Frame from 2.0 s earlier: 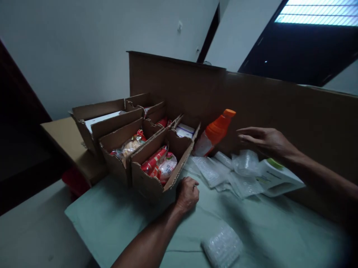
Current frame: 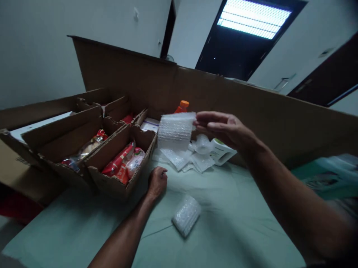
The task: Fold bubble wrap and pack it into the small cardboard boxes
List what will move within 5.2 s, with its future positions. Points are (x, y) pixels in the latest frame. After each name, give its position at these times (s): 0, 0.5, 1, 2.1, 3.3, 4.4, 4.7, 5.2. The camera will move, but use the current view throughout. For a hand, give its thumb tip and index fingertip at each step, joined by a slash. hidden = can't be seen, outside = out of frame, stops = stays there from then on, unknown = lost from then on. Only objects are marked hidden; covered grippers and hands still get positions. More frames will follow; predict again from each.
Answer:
cardboard box with red snack packets: (123, 162) (123, 162) (123, 162) (126, 168) (120, 221) (237, 199) stops
long rolled bubble wrap strip: (186, 215) (186, 215) (180, 213) (213, 263) (213, 263) (213, 263) (209, 260) (229, 263)
small folded bubble wrap piece: (176, 130) (187, 148) (187, 148) (187, 148) (187, 148) hidden hidden hidden
left hand: (163, 174)/(168, 173) (166, 173)/(166, 172) (176, 228)/(179, 211) (128, 183)/(129, 181) (113, 256)/(93, 236) (210, 220)/(193, 194) (201, 254)/(196, 231) (199, 230)/(182, 199)
right hand: (205, 124)/(198, 115) (225, 192)/(216, 183) (191, 215)/(185, 202) (192, 200)/(186, 195) (173, 218)/(164, 193) (258, 251)/(251, 224) outside/(227, 256) (255, 257)/(241, 247)

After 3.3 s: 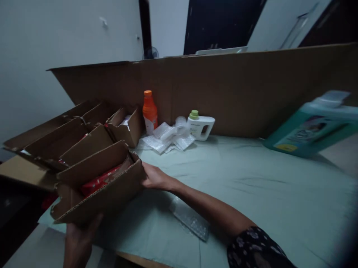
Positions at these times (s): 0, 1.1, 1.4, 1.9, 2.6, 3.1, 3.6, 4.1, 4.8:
cardboard box with red snack packets: (98, 186) (196, 160) (196, 161) (196, 161) (196, 144) stops
long rolled bubble wrap strip: (190, 218) (190, 218) (186, 214) (202, 213) (211, 181) (202, 205) (182, 224) (187, 233) (183, 207)
left hand: (99, 209)/(88, 201) (175, 181)/(166, 166) (168, 206)/(167, 192) (167, 189)/(156, 171) (179, 159)/(172, 147) (202, 219)/(198, 216) (180, 237)/(170, 217) (176, 258)/(179, 254) (173, 230)/(164, 207)
right hand: (141, 182)/(134, 167) (221, 199)/(218, 180) (208, 223)/(192, 205) (214, 202)/(205, 198) (211, 167)/(210, 168) (210, 179)/(197, 185) (195, 206)/(190, 194) (188, 174)/(185, 171) (194, 228)/(188, 212)

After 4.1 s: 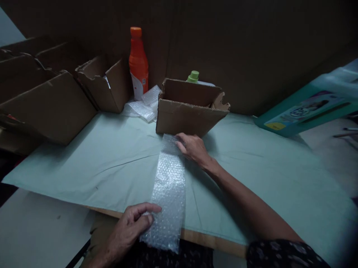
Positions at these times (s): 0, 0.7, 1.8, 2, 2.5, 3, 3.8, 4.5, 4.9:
cardboard box with red snack packets: (189, 110) (189, 110) (189, 110) (189, 110) (189, 110) (189, 110) (189, 110) (193, 116) (190, 112)
long rolled bubble wrap strip: (168, 194) (170, 173) (169, 178) (170, 175) (168, 177) (163, 184) (191, 201) (204, 90) (189, 115)
left hand: (154, 213)/(159, 209) (155, 192)/(148, 172) (156, 196)/(161, 192) (158, 190)/(161, 182) (160, 189)/(163, 177) (156, 183)/(155, 171) (181, 176)/(190, 154) (170, 120)/(176, 120) (175, 122)/(182, 112)
right hand: (177, 143)/(175, 140) (176, 190)/(172, 177) (180, 204)/(175, 196) (173, 205)/(167, 196) (175, 198)/(171, 188) (170, 195)/(167, 184) (193, 193)/(188, 186) (215, 90)/(219, 84) (202, 116)/(201, 117)

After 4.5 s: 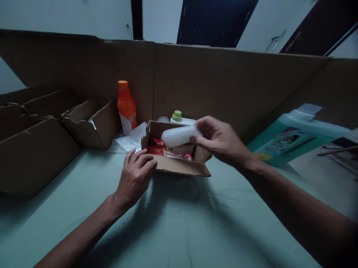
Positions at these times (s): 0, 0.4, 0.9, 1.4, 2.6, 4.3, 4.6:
cardboard box with red snack packets: (176, 155) (172, 150) (177, 149) (179, 147) (196, 184) outside outside
long rolled bubble wrap strip: (180, 136) (172, 153) (171, 152) (165, 153) (185, 182) hidden hidden
left hand: (151, 164)/(157, 162) (156, 165)/(163, 155) (159, 158)/(162, 159) (157, 159)/(163, 160) (157, 206)/(153, 178) (257, 230)/(257, 209) (255, 235)/(255, 216)
right hand: (189, 138)/(193, 132) (185, 155)/(184, 156) (179, 150)/(181, 153) (167, 155)/(171, 162) (212, 200)/(208, 194) (349, 228)/outside unknown

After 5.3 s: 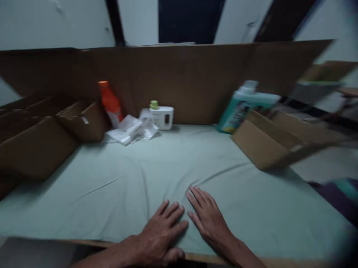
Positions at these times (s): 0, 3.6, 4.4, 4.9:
cardboard box with white and purple packs: hidden (125, 177) (142, 135) (142, 133)
flat bubble wrap sheet: hidden (182, 145) (182, 145) (187, 150)
left hand: (179, 246)/(185, 215) (101, 203)/(99, 200) (128, 152)/(125, 145) (125, 169)/(118, 157)
right hand: (186, 206)/(180, 190) (203, 155)/(210, 150) (163, 144)/(161, 137) (181, 155)/(180, 156)

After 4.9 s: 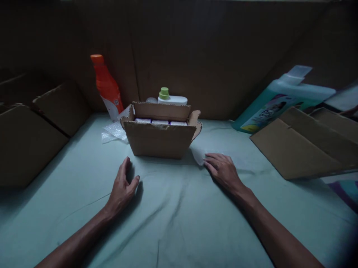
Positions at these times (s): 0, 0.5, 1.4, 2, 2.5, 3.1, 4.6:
cardboard box with white and purple packs: (161, 132) (161, 132) (161, 134) (152, 146) stops
flat bubble wrap sheet: (215, 159) (146, 202) (150, 204) (144, 200) (147, 203) (150, 211) (155, 169)
left hand: (137, 176)/(128, 158) (129, 197)/(122, 175) (141, 146)/(138, 135) (142, 215)/(152, 197) (116, 223)/(127, 217) (128, 209)/(133, 189) (100, 191)/(112, 184)
right hand: (206, 163)/(202, 162) (158, 214)/(156, 202) (177, 152)/(178, 147) (159, 204)/(151, 193) (179, 212)/(168, 207) (171, 201)/(164, 189) (202, 190)/(187, 183)

